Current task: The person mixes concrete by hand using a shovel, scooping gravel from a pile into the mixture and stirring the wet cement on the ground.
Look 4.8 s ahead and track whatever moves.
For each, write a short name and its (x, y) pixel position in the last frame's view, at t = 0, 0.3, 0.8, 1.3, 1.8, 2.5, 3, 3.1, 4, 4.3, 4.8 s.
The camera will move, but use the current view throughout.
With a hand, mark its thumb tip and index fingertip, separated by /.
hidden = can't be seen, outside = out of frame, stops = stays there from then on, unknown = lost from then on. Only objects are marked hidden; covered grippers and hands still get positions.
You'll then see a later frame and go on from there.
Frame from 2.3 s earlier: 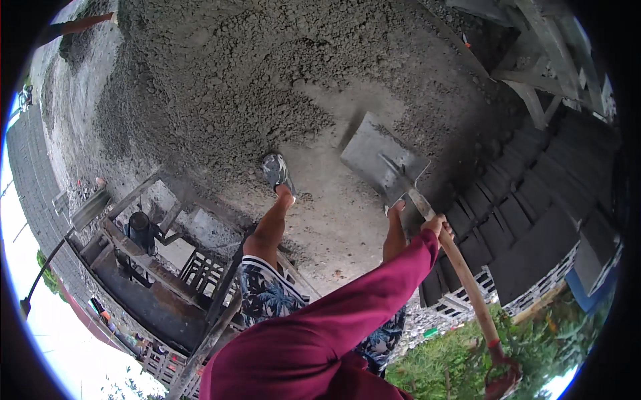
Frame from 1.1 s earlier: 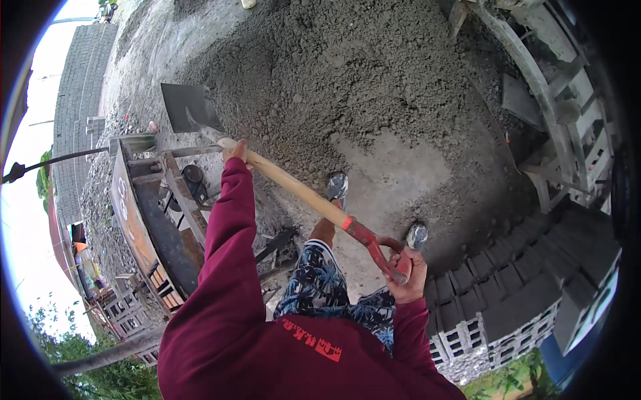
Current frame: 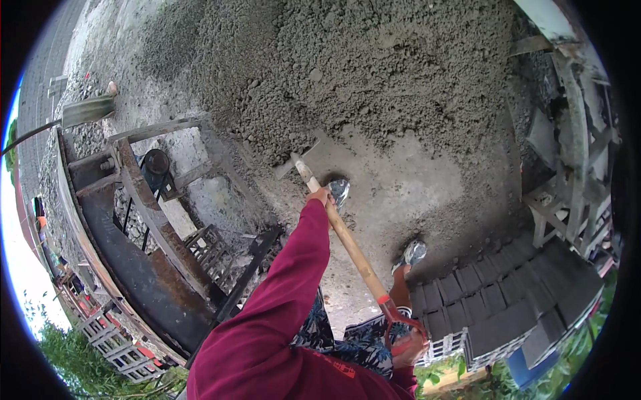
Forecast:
shovel with wooden shaft and red D-grip: (329, 208) (281, 173) (316, 170) (542, 235) (436, 161) (392, 110) (529, 248) (492, 166) (269, 51) (407, 114) (556, 225)
left hand: (329, 189)/(328, 193) (282, 154)/(283, 158) (263, 121)/(260, 129) (562, 243)/(558, 246) (440, 155)/(437, 159) (321, 68)/(319, 74) (534, 238)/(533, 240) (493, 151)/(491, 154) (229, 48)/(208, 64) (352, 91)/(349, 99) (569, 219)/(567, 222)
right hand: (417, 329)/(412, 330) (420, 312)/(413, 317) (515, 287)/(510, 287) (546, 346)/(542, 345) (488, 368)/(481, 361) (525, 291)/(519, 289) (556, 350)/(554, 347) (562, 309)/(559, 306) (511, 152)/(504, 162) (551, 261)/(548, 261) unknown

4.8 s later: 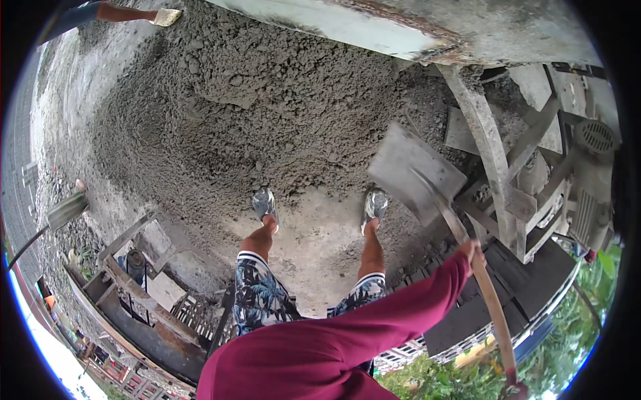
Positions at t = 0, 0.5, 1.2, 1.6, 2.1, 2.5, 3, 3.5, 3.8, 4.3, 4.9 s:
shovel with wooden shaft and red D-grip: (469, 246) (295, 233) (234, 255) (456, 261) (313, 228) (173, 215) (256, 248) (320, 212) (256, 227) (144, 231) (404, 255)
left hand: (480, 242)/(477, 246) (298, 213)/(299, 217) (213, 219)/(210, 219) (469, 259)/(467, 261) (317, 213)/(317, 214) (172, 196)/(170, 199) (247, 224)/(246, 226) (322, 198)/(320, 202) (261, 212)/(260, 215) (137, 205)/(136, 216) (417, 242)/(413, 246)
right hand: (522, 364)/(521, 361) (419, 353)/(417, 351) (426, 311)/(425, 307) (511, 338)/(508, 338) (427, 349)/(422, 348) (342, 276)/(341, 283) (429, 314)/(426, 311) (448, 290)/(445, 291) (395, 315)/(391, 316) (293, 265)/(280, 275) (486, 354)/(484, 354)

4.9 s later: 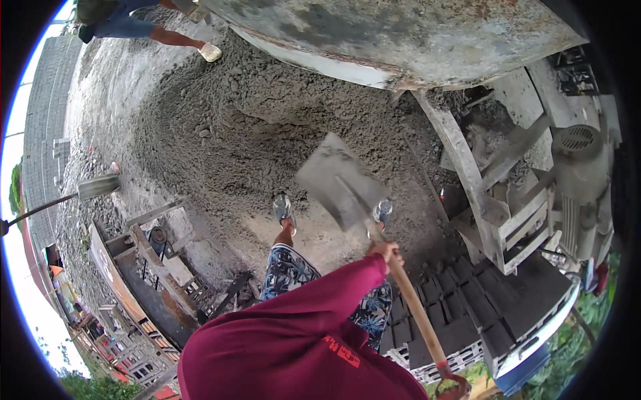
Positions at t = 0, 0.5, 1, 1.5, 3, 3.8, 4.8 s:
shovel with wooden shaft and red D-grip: (387, 254) (314, 155) (234, 198) (210, 213) (193, 198) (450, 288) (196, 194)
left hand: (399, 244)/(395, 247) (319, 135)/(315, 139) (236, 182)/(239, 183) (199, 198)/(204, 200) (189, 185)/(183, 191) (457, 285)/(455, 288) (204, 170)/(207, 173)
right hand: (461, 369)/(459, 369) (424, 285)/(426, 283) (340, 300)/(336, 301) (379, 254)/(373, 255) (322, 236)/(317, 244) (477, 382)/(475, 379) (282, 287)/(284, 288)

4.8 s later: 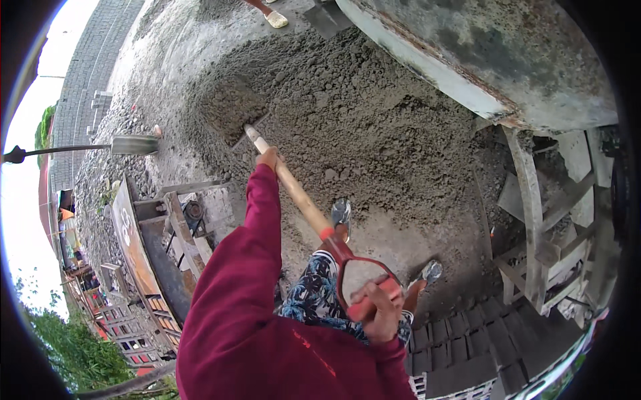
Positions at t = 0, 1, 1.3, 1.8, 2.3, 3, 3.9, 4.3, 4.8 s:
shovel with wooden shaft and red D-grip: (282, 172) (430, 246) (400, 254) (323, 199) (462, 320) (385, 258) (445, 312) (358, 245) (288, 221)
left hand: (282, 151)/(284, 155) (432, 236)/(431, 237) (404, 240)/(402, 241) (310, 158)/(314, 164) (466, 316)/(465, 319) (391, 245)/(390, 249) (454, 310)/(452, 313) (361, 231)/(361, 235) (297, 208)/(297, 212)
right hand: (382, 296)/(381, 298) (452, 357)/(450, 358) (430, 376)/(423, 370) (396, 332)/(402, 326) (485, 399)/(483, 397) (420, 368)/(416, 364) outside (415, 338)/(411, 340) (377, 347)/(371, 351)

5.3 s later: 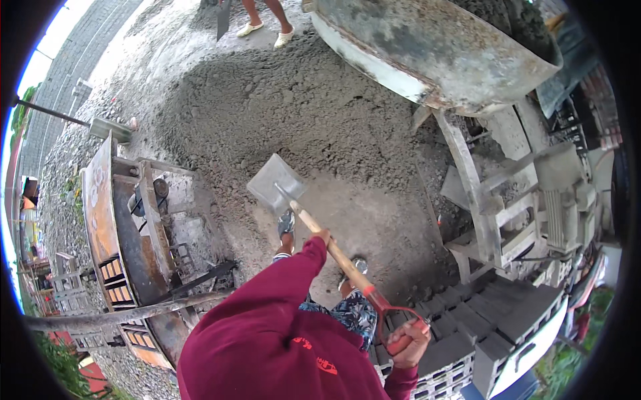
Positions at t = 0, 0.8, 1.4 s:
shovel with wooden shaft and red D-grip: (322, 236) (399, 151) (366, 160)
left hand: (327, 229)/(329, 234) (406, 170)/(405, 172) (365, 171)/(363, 185)
right hand: (411, 326)/(411, 324) (466, 212)/(459, 222) (397, 239)/(397, 241)

